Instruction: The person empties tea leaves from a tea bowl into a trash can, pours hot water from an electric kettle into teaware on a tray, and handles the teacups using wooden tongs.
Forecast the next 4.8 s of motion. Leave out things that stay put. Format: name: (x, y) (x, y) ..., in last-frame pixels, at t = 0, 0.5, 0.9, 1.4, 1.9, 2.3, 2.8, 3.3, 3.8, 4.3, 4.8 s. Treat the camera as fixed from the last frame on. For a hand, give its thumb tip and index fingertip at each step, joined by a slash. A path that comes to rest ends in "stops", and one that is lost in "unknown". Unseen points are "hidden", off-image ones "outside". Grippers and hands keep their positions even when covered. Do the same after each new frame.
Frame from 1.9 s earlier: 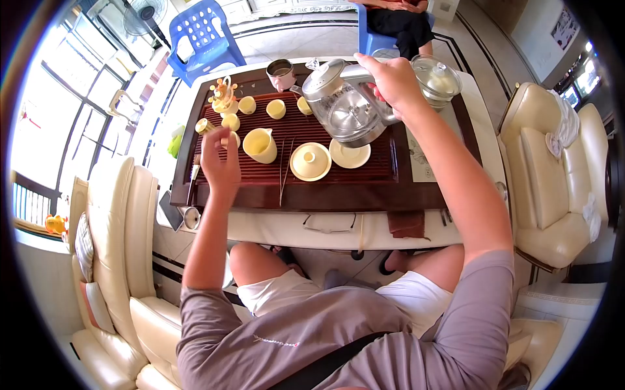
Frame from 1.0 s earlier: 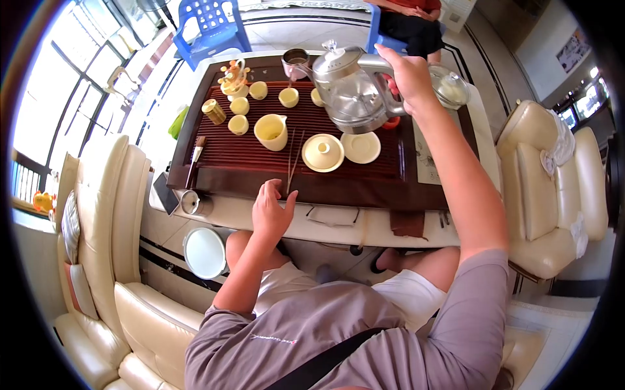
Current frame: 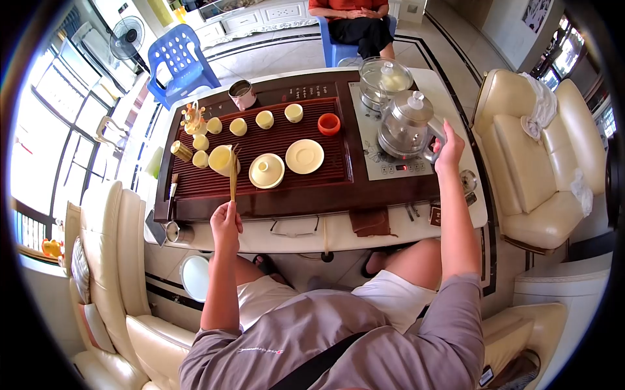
wooden tongs: (233, 174) (251, 155) (283, 132) (287, 129) (302, 117) (305, 116) (294, 117) (295, 118) (272, 106) (271, 111) (279, 111)
small pale yellow teacup: (294, 112) (294, 112) (294, 112) (294, 112) (294, 112) (294, 112) (287, 113) (287, 116) (262, 105) (256, 112) (256, 98)
left hand: (232, 201)/(237, 205) (250, 190)/(256, 197) (279, 172)/(286, 178) (282, 161)/(293, 166) (228, 177)/(229, 178) stops
right hand: (446, 121)/(439, 128) (442, 122)/(433, 132) (357, 136)/(342, 142) (293, 130)/(284, 140) (303, 123)/(314, 116) (309, 118)/(312, 116) (300, 117)/(305, 118) (299, 117)/(304, 119) (273, 107)/(282, 107) (271, 115)/(277, 124) (276, 111)/(273, 117)

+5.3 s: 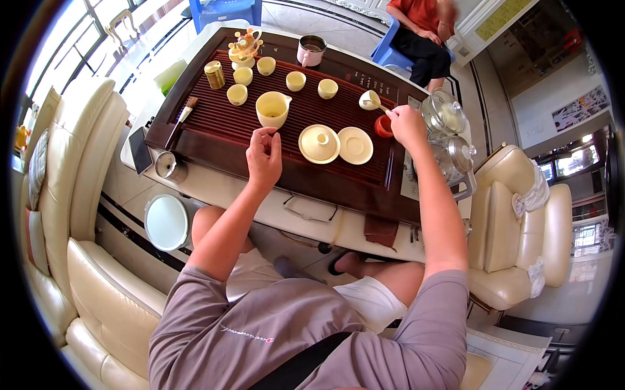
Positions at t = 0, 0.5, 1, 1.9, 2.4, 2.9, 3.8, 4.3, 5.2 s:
wooden tongs: (385, 109) (370, 107) (341, 95) (339, 92) (335, 82) (308, 71) (328, 70) (347, 94) (307, 86)
small pale yellow teacup: (369, 99) (358, 101) hidden hidden hidden hidden hidden (351, 99) (351, 99)
small pale yellow teacup: (327, 89) (327, 89) (327, 89) (331, 88) (324, 77) (291, 67) (307, 51) (334, 89) hidden
right hand: (388, 111)/(394, 119) (374, 111)/(382, 113) (353, 98)/(354, 99) (350, 92)/(352, 97) (344, 84)/(349, 87) (313, 73)/(318, 79) (332, 73)/(324, 78) (355, 97)/(360, 103) (318, 88)/(321, 89)

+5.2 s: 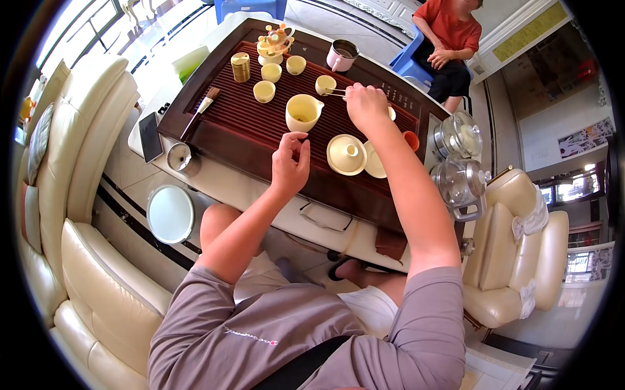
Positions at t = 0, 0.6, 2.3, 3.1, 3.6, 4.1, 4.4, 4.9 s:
wooden tongs: (339, 93) (343, 94) (353, 96) (365, 93) (360, 95) (346, 101) (349, 99) (413, 173)
small pale yellow teacup: (325, 85) (334, 88) (334, 87) (346, 73) (339, 85) (338, 95) stops
right hand: (351, 96)/(352, 98) (357, 97)/(357, 103) (357, 100)/(360, 108) (367, 100)/(361, 104) (364, 101)/(363, 110) (357, 105)/(356, 108) (361, 107)/(363, 110) (413, 184)/(418, 182)

